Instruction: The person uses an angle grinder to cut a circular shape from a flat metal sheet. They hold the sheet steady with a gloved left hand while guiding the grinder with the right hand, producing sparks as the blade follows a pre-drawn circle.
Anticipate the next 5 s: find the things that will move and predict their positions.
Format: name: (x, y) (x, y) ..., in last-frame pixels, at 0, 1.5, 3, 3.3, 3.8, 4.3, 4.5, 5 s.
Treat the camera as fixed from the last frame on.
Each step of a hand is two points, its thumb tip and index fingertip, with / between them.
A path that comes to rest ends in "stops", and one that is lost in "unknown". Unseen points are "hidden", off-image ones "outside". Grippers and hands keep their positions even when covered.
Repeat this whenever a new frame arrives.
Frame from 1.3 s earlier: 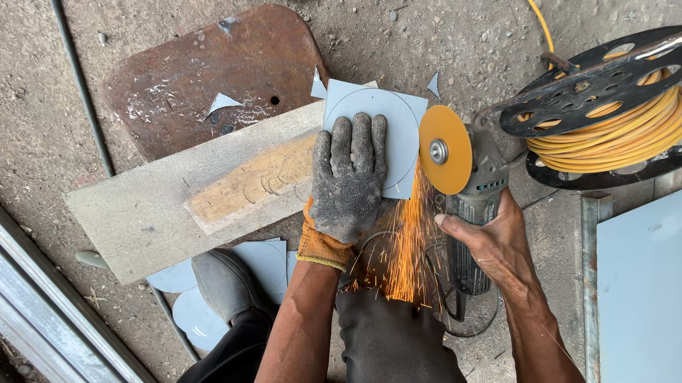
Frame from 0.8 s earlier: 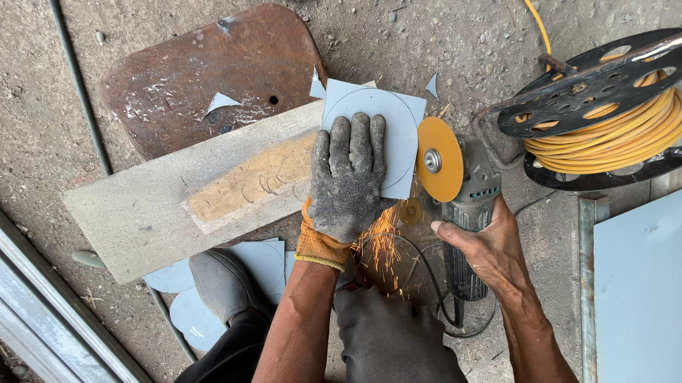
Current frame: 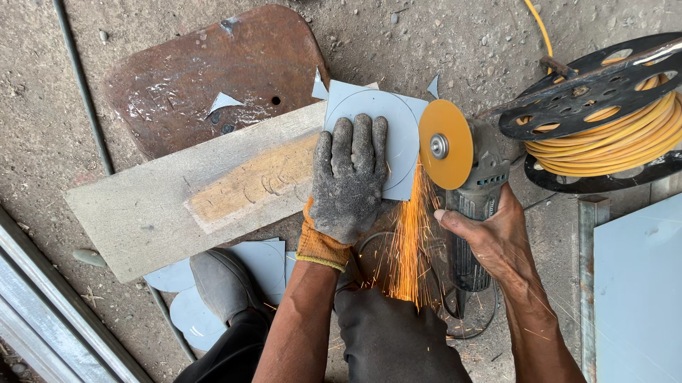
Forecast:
angle grinder with orange disc: (469, 186) (461, 205) (490, 223) (478, 219) (470, 214) stops
metal sheet with drawn circle: (373, 139) (369, 158) (369, 180) (366, 177) (360, 176) stops
left hand: (393, 198)/(379, 126) (389, 209)/(374, 143) (360, 206)/(374, 166) (359, 203)/(370, 157) (360, 195)/(368, 155) stops
right hand: (442, 218)/(466, 174) (435, 235)/(458, 194) (463, 262)/(479, 212) (453, 258)/(468, 211) (446, 252)/(466, 204) stops

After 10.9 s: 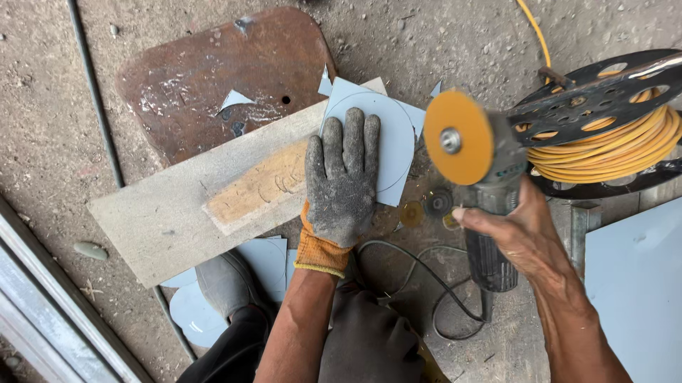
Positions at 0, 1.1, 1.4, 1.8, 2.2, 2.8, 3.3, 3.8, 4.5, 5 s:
right hand: (461, 217)/(474, 170) (454, 210)/(475, 153) (451, 214)/(476, 157) (451, 216)/(474, 161) (451, 216)/(471, 167) (451, 209)/(468, 159) stops

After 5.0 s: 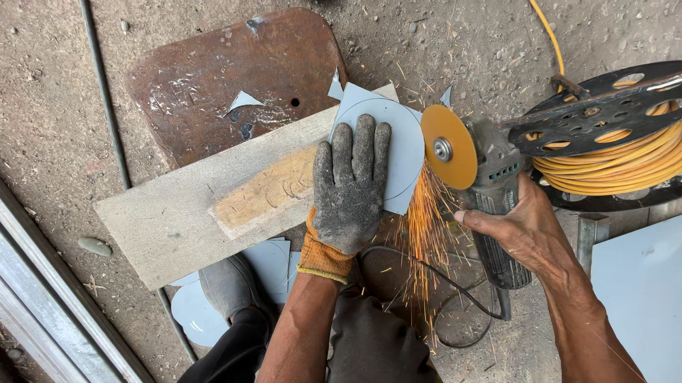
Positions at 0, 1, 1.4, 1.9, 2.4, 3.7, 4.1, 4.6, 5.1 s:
angle grinder with orange disc: (484, 185) (499, 187) (496, 186) (489, 185) (483, 185) stops
left hand: (379, 172)/(381, 127) (346, 154)/(386, 113) (368, 174)/(398, 133) (370, 172)/(386, 128) (369, 167)/(384, 127) stops

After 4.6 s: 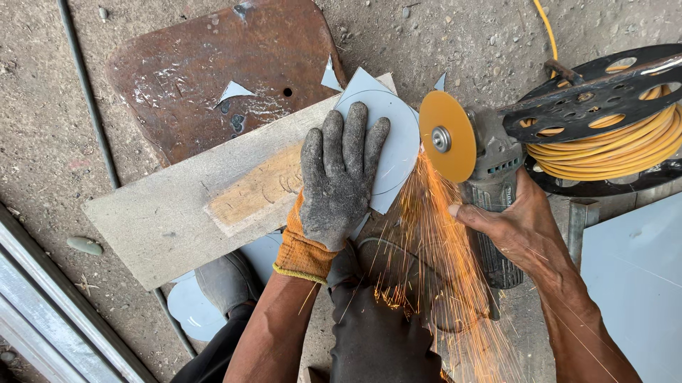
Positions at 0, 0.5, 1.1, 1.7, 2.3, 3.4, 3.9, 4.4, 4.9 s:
right hand: (455, 211)/(481, 162) (455, 213)/(481, 162) (459, 212)/(483, 149) (454, 212)/(482, 152) (454, 215)/(477, 160) (469, 214)/(487, 151) (465, 209)/(486, 139) stops

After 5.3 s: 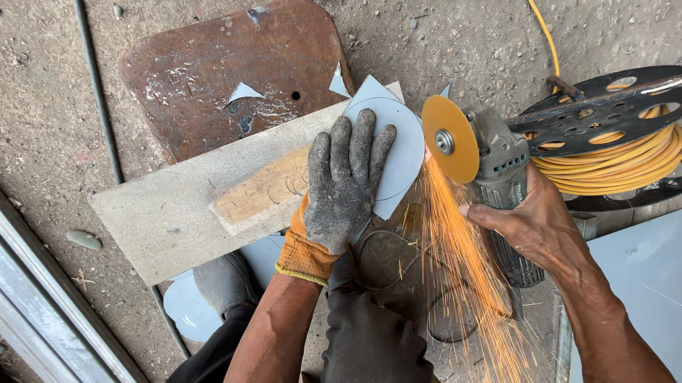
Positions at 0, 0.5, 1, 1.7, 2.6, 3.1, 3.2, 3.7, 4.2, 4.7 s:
angle grinder with orange disc: (491, 179) (492, 173) (493, 177) (497, 173) (494, 170) (492, 164) (492, 166) (498, 167) (496, 159) (492, 151)
right hand: (468, 216)/(489, 156) (467, 211)/(487, 151) (471, 216)/(495, 153) (471, 213)/(501, 142) (472, 211)/(500, 144) (468, 204)/(498, 141) (467, 203)/(502, 134) (472, 208)/(503, 146) (476, 200)/(501, 144) (475, 195)/(492, 141)

